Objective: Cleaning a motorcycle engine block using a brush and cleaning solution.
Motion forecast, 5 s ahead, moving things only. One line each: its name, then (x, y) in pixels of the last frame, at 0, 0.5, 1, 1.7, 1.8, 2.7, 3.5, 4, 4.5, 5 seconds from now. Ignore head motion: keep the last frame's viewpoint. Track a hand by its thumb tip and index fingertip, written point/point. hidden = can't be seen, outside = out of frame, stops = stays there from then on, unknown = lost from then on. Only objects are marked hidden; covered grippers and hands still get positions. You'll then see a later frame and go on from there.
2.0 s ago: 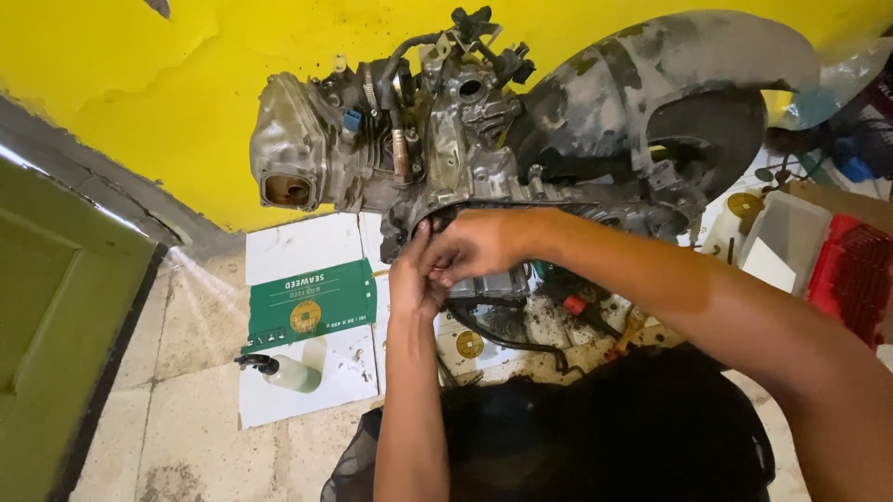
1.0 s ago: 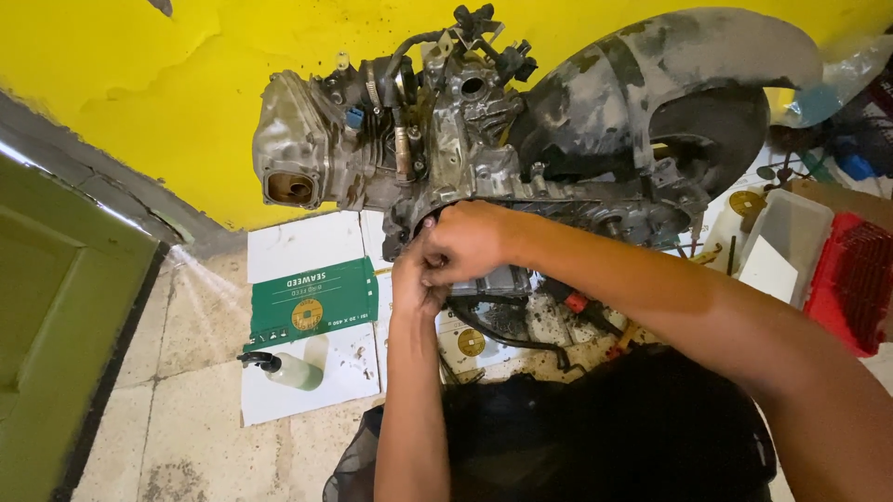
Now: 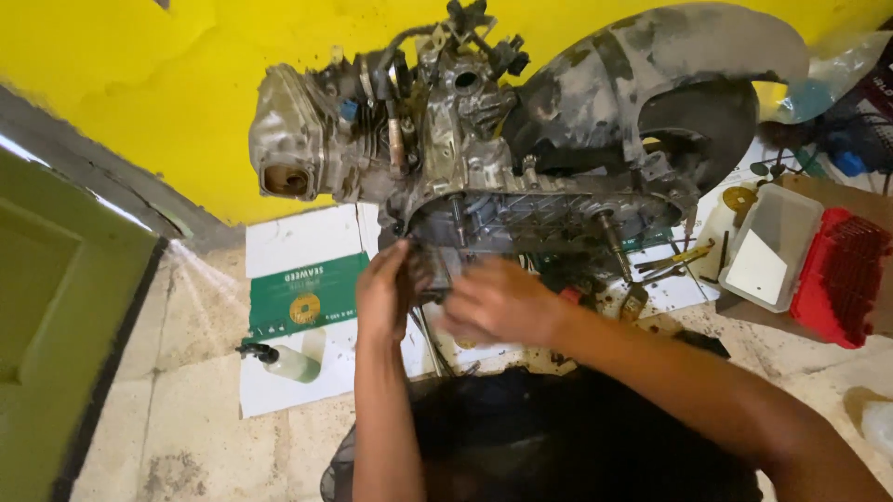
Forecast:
spray bottle with green liquid: (283, 361) (283, 361) (283, 361) (283, 361) (283, 361) (301, 356) (524, 348) (565, 341) (559, 332) (562, 319)
sensor cable with black connector: (413, 268) (386, 225) (427, 223) (493, 232) (488, 233) hidden hidden (451, 227) (492, 228) (489, 230)
left hand: (402, 239)/(410, 243) (395, 218)/(372, 214) (430, 226)/(422, 224) (518, 240)/(507, 224) (515, 246)/(482, 225) (292, 343)/(265, 328) (541, 345)/(482, 268) (431, 214)/(468, 219) (479, 224)/(501, 227) (481, 231)/(497, 222)
right hand: (442, 316)/(459, 309) (516, 382)/(526, 371) (511, 366)/(501, 345) (603, 339)/(598, 324) (597, 338)/(590, 330) (591, 361)/(583, 346) (516, 356)/(517, 286) (553, 291)/(549, 234) (535, 278)/(534, 223) (517, 264)/(511, 219)

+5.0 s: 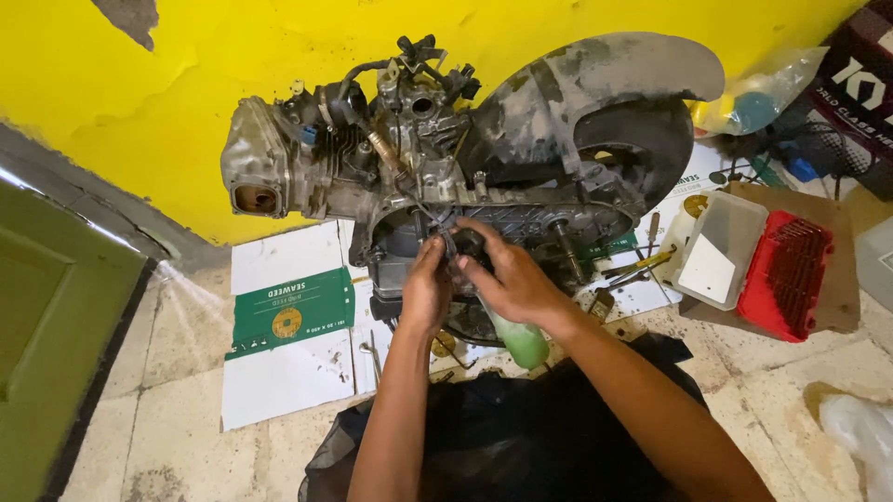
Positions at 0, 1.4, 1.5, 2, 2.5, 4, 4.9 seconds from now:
spray bottle with green liquid: (511, 321) (527, 278) (529, 277) (535, 282) (539, 286) (624, 285) (584, 297)
paintbrush with yellow and red handle: (599, 308) (599, 308) (599, 308) (599, 308) (599, 308) (599, 308) (585, 328)
left hand: (438, 241)/(453, 232) (449, 245)/(442, 218) (451, 255)/(442, 222) (448, 264)/(442, 229) (460, 260)/(446, 229) (460, 252)/(433, 240) (454, 261)/(439, 239)
right hand: (461, 269)/(455, 227) (458, 248)/(443, 222) (458, 246)/(444, 217) (468, 245)/(449, 214) (472, 253)/(453, 227) (643, 256)/(663, 238) (585, 320)/(595, 292)

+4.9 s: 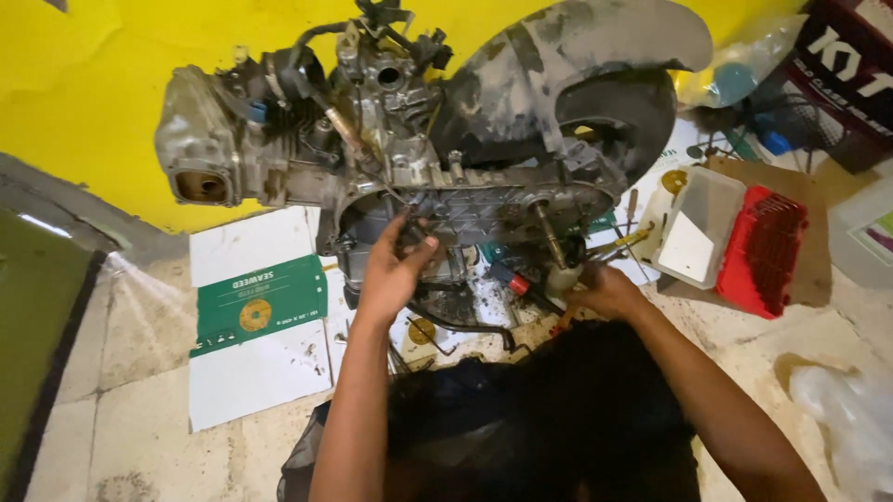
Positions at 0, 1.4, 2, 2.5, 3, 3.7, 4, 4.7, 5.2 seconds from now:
paintbrush with yellow and red handle: (569, 312) (448, 208) (427, 209) (448, 241) (479, 211) (468, 204) (477, 198) (468, 213) (465, 209)
sensor cable with black connector: (414, 230) (415, 235) (412, 241) (410, 250) (412, 246) (420, 254) (421, 252) (417, 254) (417, 258)
left hand: (431, 247)/(415, 223) (431, 260)/(400, 211) (429, 266)/(413, 215) (432, 268)/(417, 225) (426, 262)/(399, 217) (435, 262)/(435, 235) (436, 260)/(438, 240) (420, 266)/(426, 232) (400, 240)/(423, 239)
right hand: (566, 300)/(576, 271) (424, 223)/(427, 202) (413, 206)/(421, 215) (428, 237)/(442, 246) (472, 212)/(483, 222) (444, 225)/(453, 224) (455, 210)/(459, 207) (444, 237)/(451, 230) (441, 231)/(450, 224)

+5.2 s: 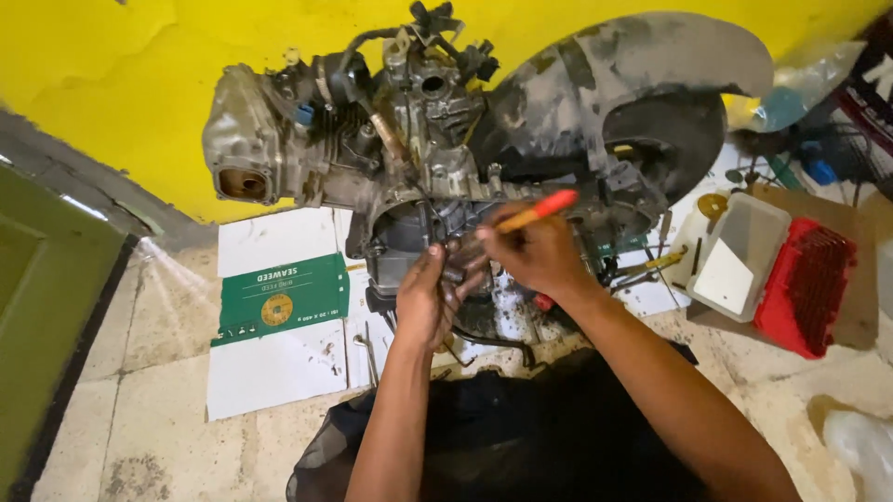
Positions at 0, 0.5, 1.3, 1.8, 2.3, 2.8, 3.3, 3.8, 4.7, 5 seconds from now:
paintbrush with yellow and red handle: (513, 222) (516, 234) (501, 240) (507, 236) (504, 233) (496, 208) (488, 210) (468, 235) (497, 244) (493, 266)
sensor cable with black connector: (451, 264) (450, 264) (443, 273) (442, 274) (455, 273) (455, 270) (443, 269) (436, 271) (435, 274) (437, 282)
left hand: (434, 244)/(457, 245) (436, 240)/(458, 238) (439, 233)/(459, 214) (437, 245)/(463, 213) (486, 286)/(468, 251) (472, 272)/(456, 239) (453, 285)/(444, 251) (447, 279)/(453, 252) (424, 271)/(444, 263) (439, 272)/(453, 257)
right hand: (480, 239)/(488, 233) (479, 250)/(480, 237) (470, 259)/(471, 254) (476, 248)/(479, 240) (466, 249)/(468, 235) (465, 225)/(468, 217) (457, 226)/(467, 231) (443, 248)/(440, 248) (468, 247)/(465, 247) (461, 271)/(460, 264)

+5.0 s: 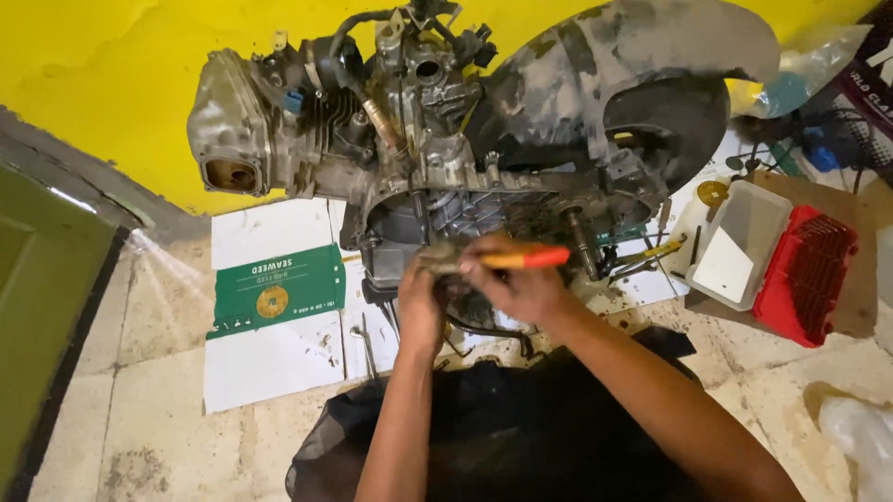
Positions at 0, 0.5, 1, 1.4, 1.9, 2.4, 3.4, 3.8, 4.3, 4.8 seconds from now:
paintbrush with yellow and red handle: (495, 259) (503, 262) (500, 286) (508, 255) (489, 278) (485, 297) (511, 310) (520, 286) (504, 295) (503, 293)
sensor cable with black connector: (438, 276) (433, 267) (431, 257) (434, 265) (431, 265) (431, 262) (438, 254) stops
left hand: (440, 266)/(454, 250) (410, 240)/(429, 264) (407, 236)/(431, 261) (420, 241)/(438, 249) (428, 255)/(463, 223) (438, 234)/(454, 227) (434, 233)/(441, 235) (451, 231)/(455, 232) (418, 237)/(459, 218) (435, 244)/(461, 226)
right hand: (462, 265)/(462, 257) (469, 263)/(470, 260) (461, 276)/(462, 276) (483, 256)/(481, 246) (469, 284)/(462, 274) (461, 302)/(447, 288) (482, 297)/(474, 288) (496, 273)/(476, 257) (478, 292)/(462, 274) (476, 292)/(463, 286)

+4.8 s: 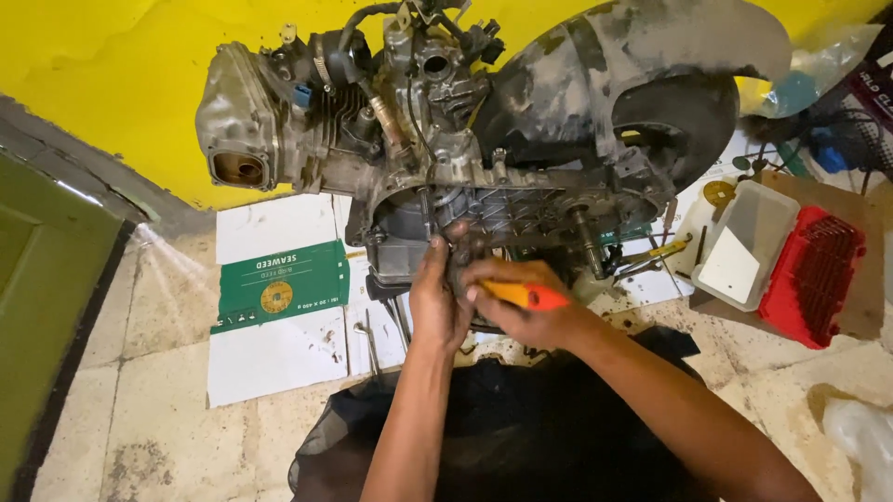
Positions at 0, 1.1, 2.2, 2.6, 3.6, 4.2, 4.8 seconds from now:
paintbrush with yellow and red handle: (505, 291) (460, 194) (404, 92) (402, 75) (462, 221) (474, 280) (490, 270)
sensor cable with black connector: (445, 254) (431, 244) (424, 234) (424, 237) (432, 257) (430, 272) (426, 274)
left hand: (436, 242)/(462, 224) (437, 250)/(433, 226) (431, 258)/(423, 232) (430, 264)/(423, 241) (439, 274)/(435, 250) (452, 285)/(430, 252) (442, 286)/(412, 249)
right hand: (478, 290)/(465, 284) (442, 208)/(426, 184) (416, 117)/(404, 104) (416, 112)/(409, 102) (459, 231)/(439, 210) (462, 287)/(442, 270) (479, 278)/(458, 261)

